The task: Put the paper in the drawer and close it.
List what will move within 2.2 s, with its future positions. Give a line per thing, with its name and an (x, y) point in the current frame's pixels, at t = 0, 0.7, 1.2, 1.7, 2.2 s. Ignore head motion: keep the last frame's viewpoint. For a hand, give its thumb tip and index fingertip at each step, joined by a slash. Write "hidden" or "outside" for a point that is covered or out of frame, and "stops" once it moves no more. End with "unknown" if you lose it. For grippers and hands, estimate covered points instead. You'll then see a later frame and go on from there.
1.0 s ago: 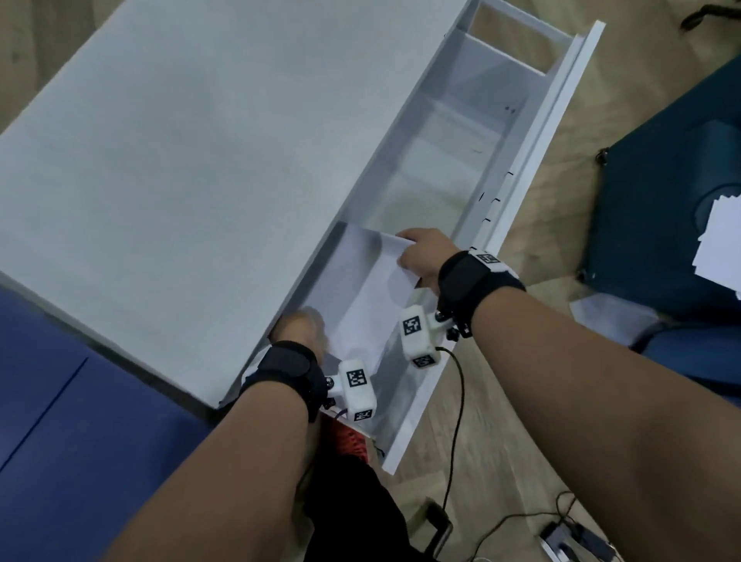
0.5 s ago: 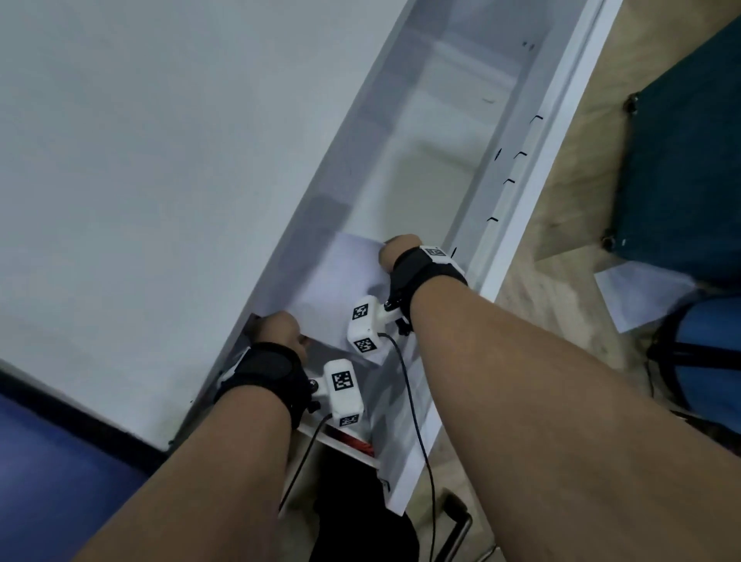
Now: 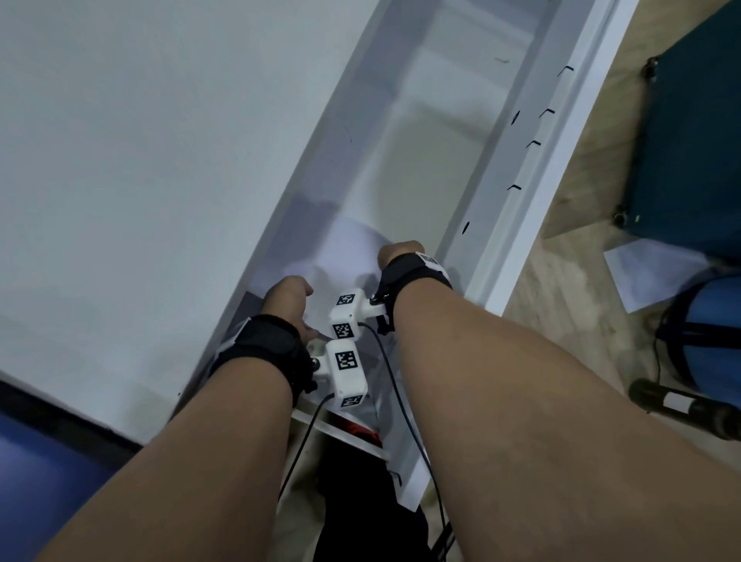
white sheet of paper: (330, 267) (341, 285) (341, 285) hidden hidden
white cabinet drawer: (440, 185) (440, 185) (446, 155) (389, 104) (338, 182)
left hand: (311, 293)/(306, 299) (343, 302)/(312, 285) (105, 305)/(108, 233) (105, 304)/(120, 230) (61, 329)/(129, 234)
right hand: (389, 256)/(394, 255) (588, 177)/(581, 176) (523, 172)/(465, 199) (350, 75)/(336, 138) (312, 39)/(279, 95)

